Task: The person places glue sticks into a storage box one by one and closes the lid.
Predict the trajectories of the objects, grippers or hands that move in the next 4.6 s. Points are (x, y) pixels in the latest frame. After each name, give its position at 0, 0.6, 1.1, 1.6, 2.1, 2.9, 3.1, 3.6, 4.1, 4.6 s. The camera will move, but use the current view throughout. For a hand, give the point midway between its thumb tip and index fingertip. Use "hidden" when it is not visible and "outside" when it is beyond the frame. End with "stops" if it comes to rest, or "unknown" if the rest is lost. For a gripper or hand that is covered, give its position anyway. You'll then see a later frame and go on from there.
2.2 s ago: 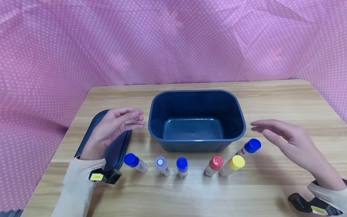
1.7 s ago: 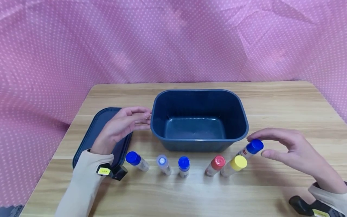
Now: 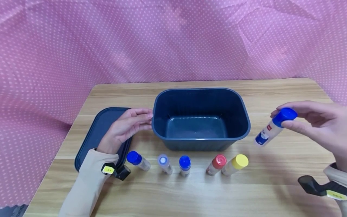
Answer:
blue-capped glue stick with red and blue label: (275, 127) (280, 112) (279, 107) (266, 104) (257, 100) (229, 107) (226, 108) (222, 111) (220, 111) (219, 110)
right hand: (277, 115) (286, 97) (286, 91) (274, 91) (261, 86) (230, 98) (226, 99) (222, 102) (218, 104) (215, 105)

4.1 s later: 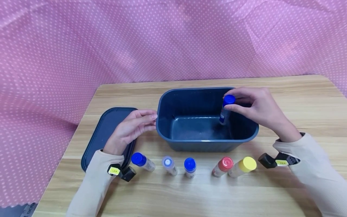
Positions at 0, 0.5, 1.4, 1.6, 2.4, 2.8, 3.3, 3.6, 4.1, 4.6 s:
yellow-capped glue stick: (242, 167) (242, 167) (242, 167) (242, 167) (242, 167) (242, 167) (243, 166) (245, 164) (252, 160) (256, 157)
right hand: (224, 102) (221, 103) (222, 102) (227, 100) (263, 133) (248, 162) (243, 167) (243, 164) (250, 157) (256, 151)

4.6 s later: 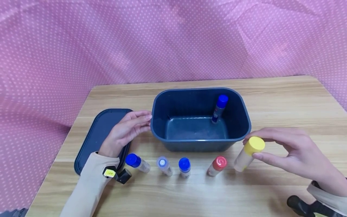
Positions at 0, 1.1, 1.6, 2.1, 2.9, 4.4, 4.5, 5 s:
yellow-capped glue stick: (249, 154) (261, 138) (261, 128) (259, 123) (254, 112) (229, 124) stops
right hand: (248, 148) (265, 129) (264, 117) (265, 110) (262, 102) (226, 121) (226, 123) (223, 126)

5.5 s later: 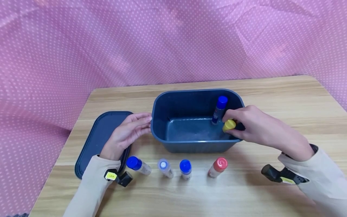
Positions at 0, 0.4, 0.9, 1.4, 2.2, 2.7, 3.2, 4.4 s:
red-capped glue stick: (217, 168) (217, 168) (217, 168) (217, 168) (218, 166) (219, 166) (219, 167) (222, 154)
right hand: (221, 130) (222, 130) (228, 125) (228, 160) (216, 167) (215, 167) (215, 167) (220, 150)

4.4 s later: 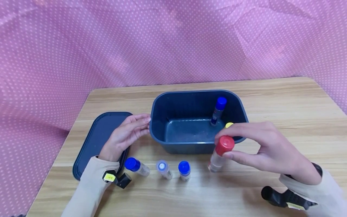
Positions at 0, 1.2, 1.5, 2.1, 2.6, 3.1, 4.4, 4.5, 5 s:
red-capped glue stick: (221, 154) (223, 138) (224, 134) (222, 124) (217, 121) (210, 121) (203, 125) stops
right hand: (220, 150) (222, 130) (223, 124) (224, 115) (216, 113) (208, 114) (201, 122) stops

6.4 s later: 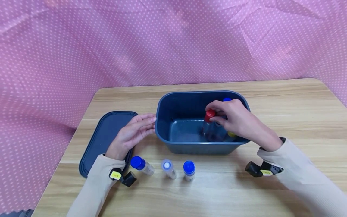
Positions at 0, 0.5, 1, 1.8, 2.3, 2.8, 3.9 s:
blue-capped clear glue stick: (142, 165) (142, 165) (142, 165) (142, 165) (142, 165) (142, 166) (144, 148)
left hand: (155, 118) (155, 119) (154, 120) (154, 120) (135, 137) (139, 165) (140, 145)
right hand: (206, 116) (205, 115) (244, 105) (247, 119) stops

